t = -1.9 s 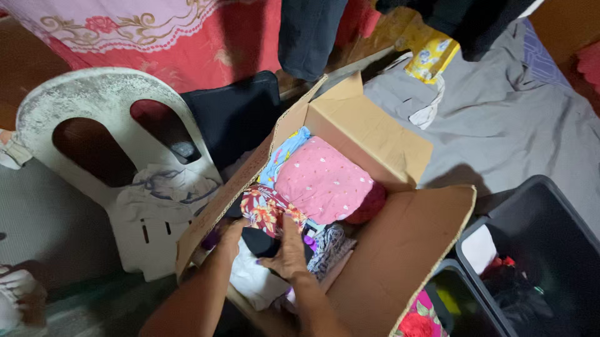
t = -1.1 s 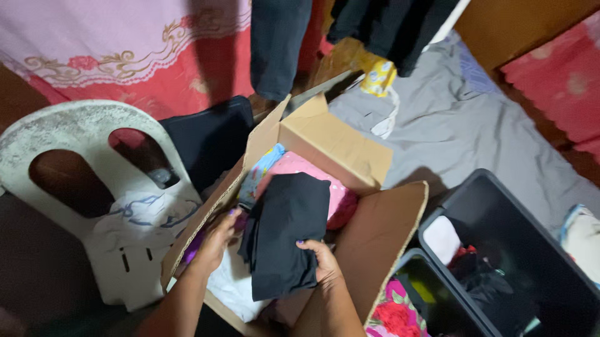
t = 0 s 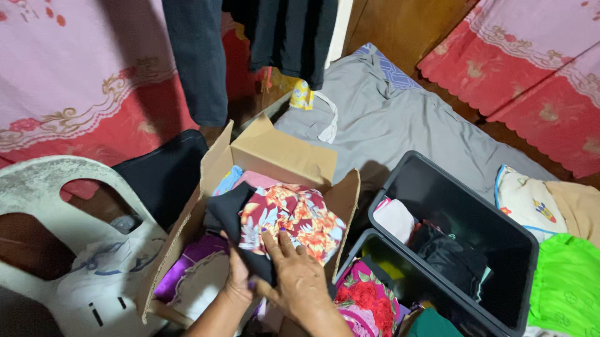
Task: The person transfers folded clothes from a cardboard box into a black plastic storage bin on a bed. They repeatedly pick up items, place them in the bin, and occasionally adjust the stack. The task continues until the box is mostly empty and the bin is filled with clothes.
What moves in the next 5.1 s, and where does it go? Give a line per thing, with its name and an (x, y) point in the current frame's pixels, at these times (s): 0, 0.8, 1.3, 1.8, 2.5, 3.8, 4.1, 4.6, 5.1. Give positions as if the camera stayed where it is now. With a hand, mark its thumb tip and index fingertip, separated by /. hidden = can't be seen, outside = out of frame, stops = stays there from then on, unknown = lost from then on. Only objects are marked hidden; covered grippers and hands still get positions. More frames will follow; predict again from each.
black folded garment: (234, 225) (350, 275) (370, 265) (373, 277) (413, 298) outside outside outside outside
maroon floral garment: (292, 223) (403, 267) outside (496, 306) (451, 276) stops
left hand: (224, 230)/(263, 216) (345, 266)/(365, 261) (371, 260)/(381, 251) (374, 275)/(381, 261) (403, 285)/(414, 300) outside outside outside outside
right hand: (255, 287)/(269, 231) (442, 263)/(419, 256) outside (571, 313)/(549, 298) (509, 314)/(455, 298) outside outside outside outside

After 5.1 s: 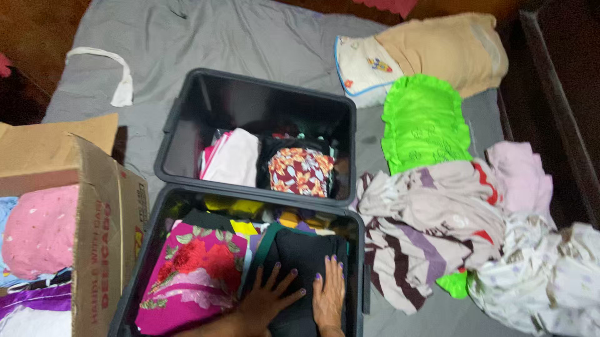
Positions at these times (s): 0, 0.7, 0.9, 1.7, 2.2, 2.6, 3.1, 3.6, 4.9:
black folded garment: (302, 267) (260, 241) (260, 241) (260, 241) (260, 241) (260, 241) (260, 241) (260, 241) hidden
pink patterned folded clothes: (39, 231) (39, 231) (39, 231) (45, 230) (26, 220) (52, 216) (61, 219) (44, 228) (225, 129)
left hand: outside/(306, 291) (73, 267)/(74, 231) outside (2, 252)/outside outside (21, 267)/outside (18, 241)/(13, 223) (9, 232)/(16, 232) (198, 114)/(206, 111)
right hand: (320, 276)/(330, 257) (50, 229)/(43, 201) outside (96, 250)/(94, 250) (16, 238)/(40, 225) (36, 225)/(54, 219) (34, 238)/(58, 216) (9, 241)/(43, 225) (252, 126)/(252, 125)

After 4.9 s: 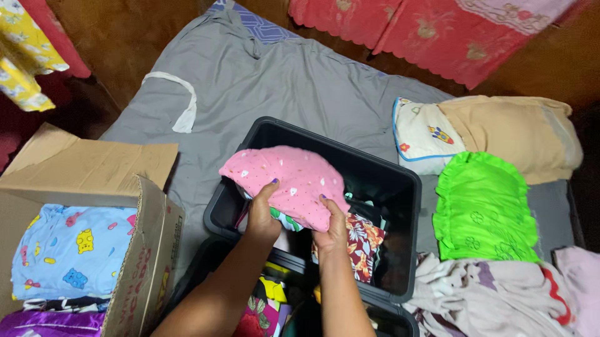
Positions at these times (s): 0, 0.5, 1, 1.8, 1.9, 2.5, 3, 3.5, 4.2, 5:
pink patterned folded clothes: (286, 183) (283, 199) (291, 192) stops
blue bear-print folded clothes: (73, 251) (73, 251) (73, 251) (105, 234) (106, 235) (114, 247) (115, 244) (109, 238) (97, 235) (113, 218)
left hand: (275, 180)/(281, 173) (280, 226)/(276, 211) (203, 190)/(198, 167) (24, 264)/(28, 271) (48, 275)/(44, 274) (54, 264)/(75, 261) (63, 246)/(72, 249) (94, 248)/(75, 232) (54, 246)/(72, 241) outside/(35, 230)
right hand: (323, 196)/(319, 190) (319, 228)/(320, 223) (234, 206)/(237, 188) (95, 244)/(100, 237) (109, 242)/(114, 235) (131, 246)/(137, 242) (146, 256)/(155, 250) (145, 252)/(153, 246) (150, 251)/(151, 247) (172, 218)/(131, 219)

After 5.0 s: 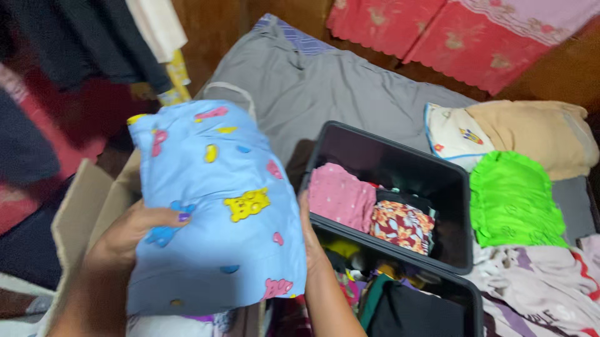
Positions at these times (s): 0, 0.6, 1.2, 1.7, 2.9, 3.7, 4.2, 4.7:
blue bear-print folded clothes: (217, 206) (369, 210) (350, 187) (335, 184) stops
black boxer shorts stack with white waistband: hidden (180, 238) (180, 238) (180, 238) (177, 239) (183, 240) (189, 243) (153, 245)
left hand: (177, 220)/(192, 206) (353, 182)/(357, 173) (324, 180)/(318, 157) (306, 160)/(310, 141) (146, 239)/(149, 231) (171, 225)/(158, 206) (168, 245)/(174, 227) (137, 228)/(143, 199)
right hand: (304, 194)/(259, 199) (414, 215)/(404, 207) (387, 214)/(401, 210) (328, 194)/(332, 178) (207, 266)/(205, 256) (225, 260)/(226, 252) (219, 262)/(218, 256) (212, 251)/(208, 247)

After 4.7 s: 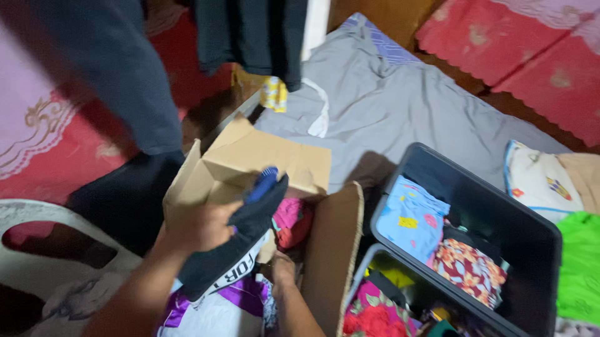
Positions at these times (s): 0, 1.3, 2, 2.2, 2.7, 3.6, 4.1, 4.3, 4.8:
black boxer shorts stack with white waistband: (234, 243) (462, 263) (524, 276) (494, 269) (412, 240) (414, 215) stops
white and purple folded clothes: (220, 311) (220, 311) (220, 311) (220, 311) (220, 311) (220, 311) (215, 322) (218, 317) (217, 326)
left hand: (236, 230)/(244, 201) (504, 267)/(507, 239) (534, 280)/(528, 249) (510, 268)/(505, 236) (402, 240)/(399, 212) (300, 217)/(300, 200) (197, 291)/(189, 270) (201, 317)/(169, 287) outside/(173, 312)
right hand: (276, 257)/(272, 252) (517, 311)/(496, 293) (593, 309)/outside (555, 291)/(563, 279) (448, 269)/(458, 262) (360, 232)/(356, 216) (252, 231)/(248, 219) (255, 273)/(258, 261) (264, 301)/(263, 285)

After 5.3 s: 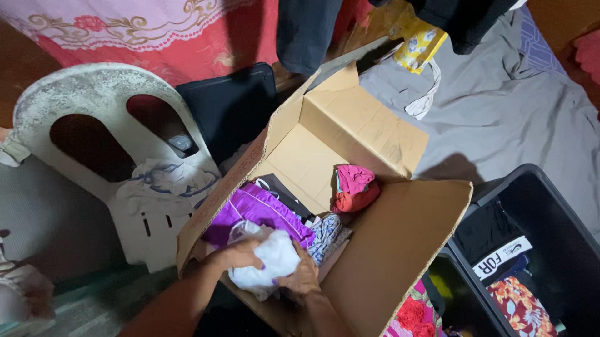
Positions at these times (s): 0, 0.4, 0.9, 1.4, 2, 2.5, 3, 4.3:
white and purple folded clothes: (261, 248) (253, 243) (264, 234) (257, 226) (263, 229) (258, 229) (261, 223) outside
left hand: (262, 268)/(261, 251) (244, 240)/(245, 231) (273, 277)/(270, 237) (266, 260)/(266, 227) (252, 232)/(253, 211) (271, 266)/(265, 214) (253, 231)/(254, 202) outside
right hand: (277, 282)/(296, 243) (272, 250)/(274, 238) (284, 261)/(269, 260) (267, 249)/(275, 247) (282, 256)/(287, 250) (277, 245)/(277, 244) (282, 238)/(277, 232) outside

